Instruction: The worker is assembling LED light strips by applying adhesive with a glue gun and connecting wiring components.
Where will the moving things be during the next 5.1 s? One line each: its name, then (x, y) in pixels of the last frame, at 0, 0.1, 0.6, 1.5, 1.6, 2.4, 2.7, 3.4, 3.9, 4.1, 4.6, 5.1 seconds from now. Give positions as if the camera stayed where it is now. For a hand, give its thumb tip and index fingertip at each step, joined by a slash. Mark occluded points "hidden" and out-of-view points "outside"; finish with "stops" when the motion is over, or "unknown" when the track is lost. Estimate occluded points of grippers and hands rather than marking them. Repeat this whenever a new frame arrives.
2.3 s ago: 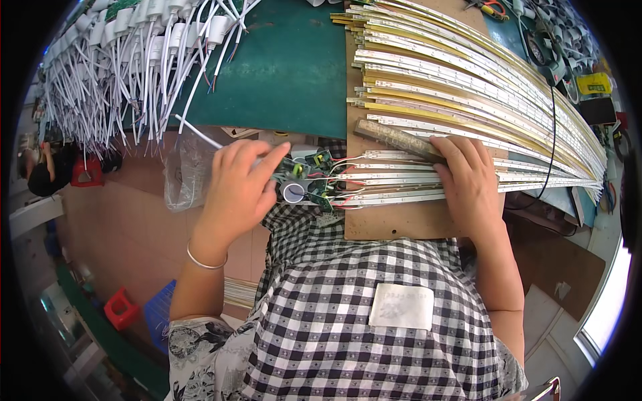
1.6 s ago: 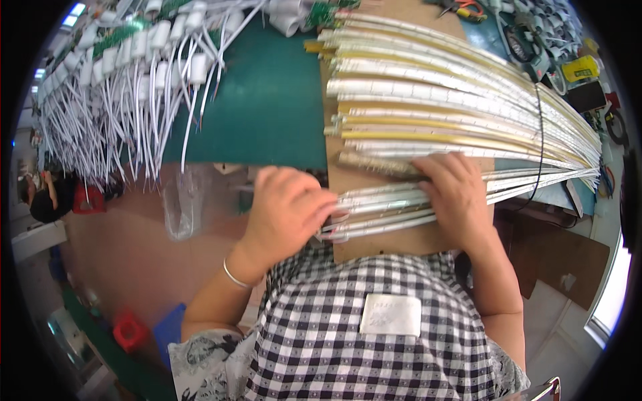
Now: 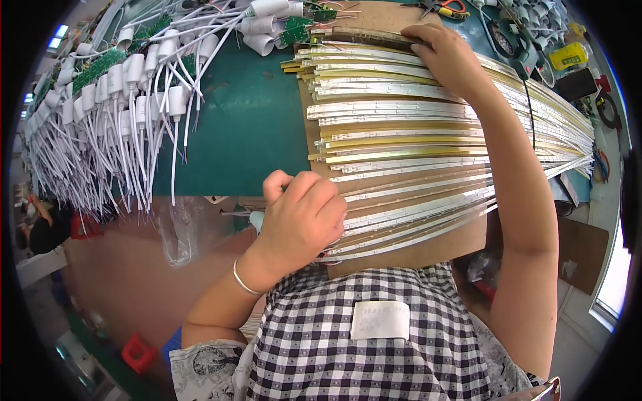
long brownish metal bar: (386, 41) (389, 43) (406, 45) stops
green soldering gun: (505, 42) (505, 42) (505, 42) (552, 41) (568, 56) (592, 220) (546, 240) (472, 266) (454, 273) (454, 275) (455, 281) (444, 277)
white cap with cable and circuit board: hidden hidden hidden hidden hidden (262, 122) (259, 135) (254, 176) stops
white cap with cable and circuit board: hidden hidden hidden hidden hidden (272, 101) (280, 121) stops
left hand: (333, 212)/(335, 209) (325, 213)/(328, 209) (308, 228)/(326, 223) (233, 50)/(246, 5) (231, 39)/outside (227, 126)/(244, 79) (309, 150)/(318, 131) (318, 213)/(319, 210) (311, 211)/(309, 212) (312, 211)/(309, 211) (313, 221)/(311, 220) (313, 220)/(310, 220)
right hand: (417, 47)/(406, 29) (422, 46)/(411, 26) (398, 251)/(401, 203) (541, 47)/(544, 56) (552, 51)/(552, 58) (562, 222)/(571, 219) (519, 239)/(524, 219) (442, 287)/(436, 257) (428, 287)/(426, 263) (431, 287)/(431, 266) (430, 293)/(436, 267) (423, 289)/(422, 269)

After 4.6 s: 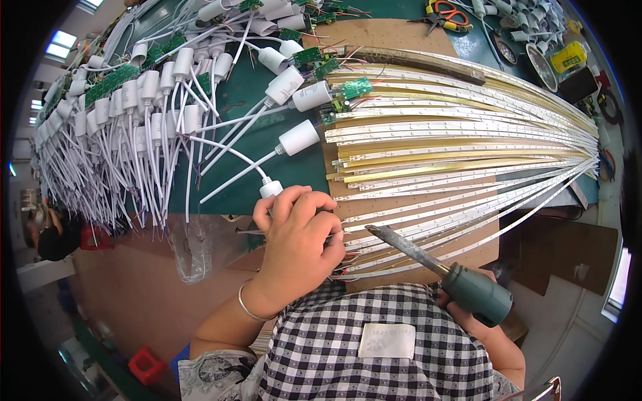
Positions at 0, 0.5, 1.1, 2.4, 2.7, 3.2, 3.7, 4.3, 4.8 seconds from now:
green soldering gun: (471, 291) (463, 287) (454, 284) (465, 289) (461, 287) stops
right hand: (446, 305)/(451, 279) (439, 301)/(439, 281) (431, 297)/(429, 277) (438, 304)/(439, 287) (438, 298)/(438, 282) stops

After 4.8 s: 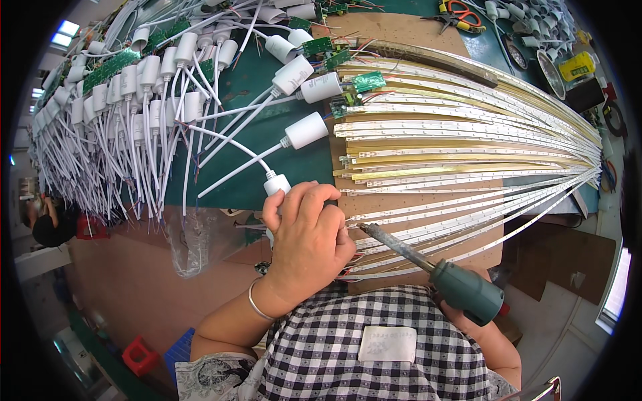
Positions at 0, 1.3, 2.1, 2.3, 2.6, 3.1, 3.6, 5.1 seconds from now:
green soldering gun: (463, 289) (506, 217) (444, 213) (444, 212) (444, 213) (444, 213) (444, 215) (458, 296)
right hand: (436, 300)/(436, 283) (489, 263)/(473, 179) (431, 253)/(421, 175) (430, 250)/(423, 174) (429, 251)/(424, 174) (428, 251)/(426, 173) (427, 252)/(422, 175) (439, 306)/(444, 280)

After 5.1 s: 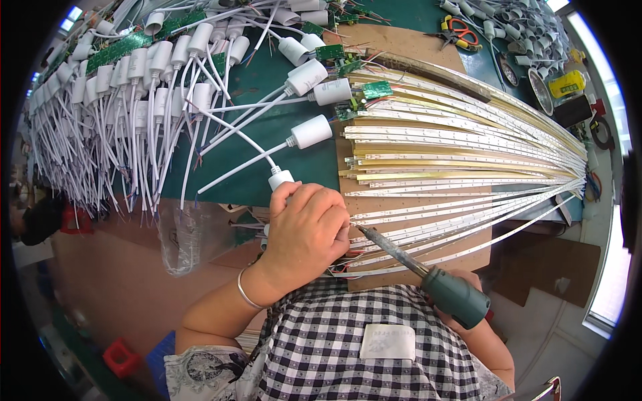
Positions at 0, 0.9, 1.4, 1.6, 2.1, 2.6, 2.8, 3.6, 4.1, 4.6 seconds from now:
green soldering gun: (451, 294) (476, 283) (504, 244) (501, 243) (499, 245) (534, 248) (527, 239) (442, 199) (438, 203) (433, 210)
bunch of wired white LED strips: (441, 238) (441, 238) (441, 238) (441, 238) (457, 237) (496, 231) (492, 229) (517, 222) stops
left hand: (337, 226)/(340, 225) (337, 227)/(340, 226) (337, 230)/(341, 226) (300, 270)/(301, 265) (291, 280)/(289, 275) (356, 256)/(360, 248) (391, 245)/(396, 237) (408, 275)/(400, 235) (409, 269)/(397, 240) (403, 275)/(392, 244)
right hand: (434, 304)/(437, 279) (456, 299)/(446, 274) (497, 265)/(477, 228) (495, 265)/(473, 229) (495, 265)/(480, 225) (525, 258)/(524, 222) (522, 253)/(511, 216) (454, 218)/(426, 192) (552, 221)/(557, 207) (568, 224)/(571, 210)

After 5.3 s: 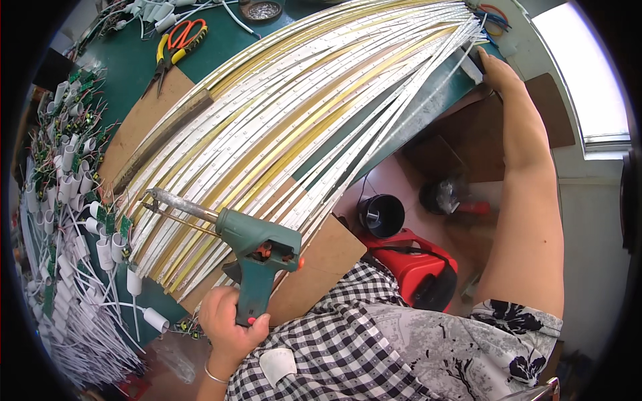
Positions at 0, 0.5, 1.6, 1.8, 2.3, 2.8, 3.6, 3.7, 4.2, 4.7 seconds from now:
green soldering gun: (256, 246) (263, 244) (184, 283) (191, 294) (157, 305) (194, 278) (312, 212) (309, 208) (308, 199) (305, 194)
short dark flat metal bar: (471, 66) (453, 30) (403, 42) stops
white cap with cable and circuit board: (155, 320) (155, 320) (155, 320) (155, 320) (155, 320) (155, 320) (155, 320) (155, 320) (155, 320) (186, 340)
bunch of wired white LED strips: (306, 209) (306, 209) (306, 209) (306, 209) (306, 209) (277, 227) (248, 245) (240, 257) (239, 263) (239, 263)
left hand: (272, 315)/(241, 299) (273, 315)/(243, 299) (225, 362)/(204, 332) (229, 371)/(206, 342) (207, 368)/(169, 328) (230, 329)/(193, 315) (235, 329)/(230, 324) (227, 340)/(219, 332) (201, 305)/(184, 297) (214, 323)/(193, 318)
right hand: (489, 75)/(478, 45) (454, 32)/(446, 4) outside outside outside (346, 337)/(328, 320) (308, 250)/(284, 216) (307, 246)/(283, 215) (303, 241)/(282, 208) (303, 235)/(284, 202)

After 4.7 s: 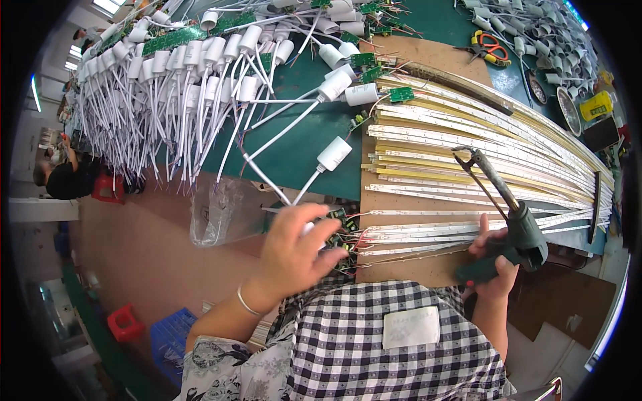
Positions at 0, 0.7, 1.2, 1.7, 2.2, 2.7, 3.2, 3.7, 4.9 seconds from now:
green soldering gun: (523, 237) (524, 243) (528, 256) (541, 258) (543, 260) (534, 270) (504, 288) (494, 296) (512, 258)
white cap with cable and circuit board: (334, 153) (334, 153) (334, 153) (327, 151) (277, 140) (263, 142) (279, 179) (280, 184) (274, 181)
bunch of wired white LED strips: (446, 236) (459, 235) (469, 229) stops
left hand: (345, 250)/(334, 225) (349, 259)/(352, 237) (363, 224)/(376, 195) (327, 166)/(326, 135) (291, 167)/(310, 135) (332, 160)/(330, 155) (354, 204)/(359, 200) (350, 214)/(361, 207) (342, 210)/(344, 206)
right hand: (499, 260)/(495, 227) (499, 266)/(494, 231) (502, 274)/(498, 241) (520, 275)/(518, 241) (519, 279)/(518, 245) (506, 293)/(505, 258) (475, 311)/(472, 278) (461, 319)/(458, 285) (489, 293)/(475, 232)

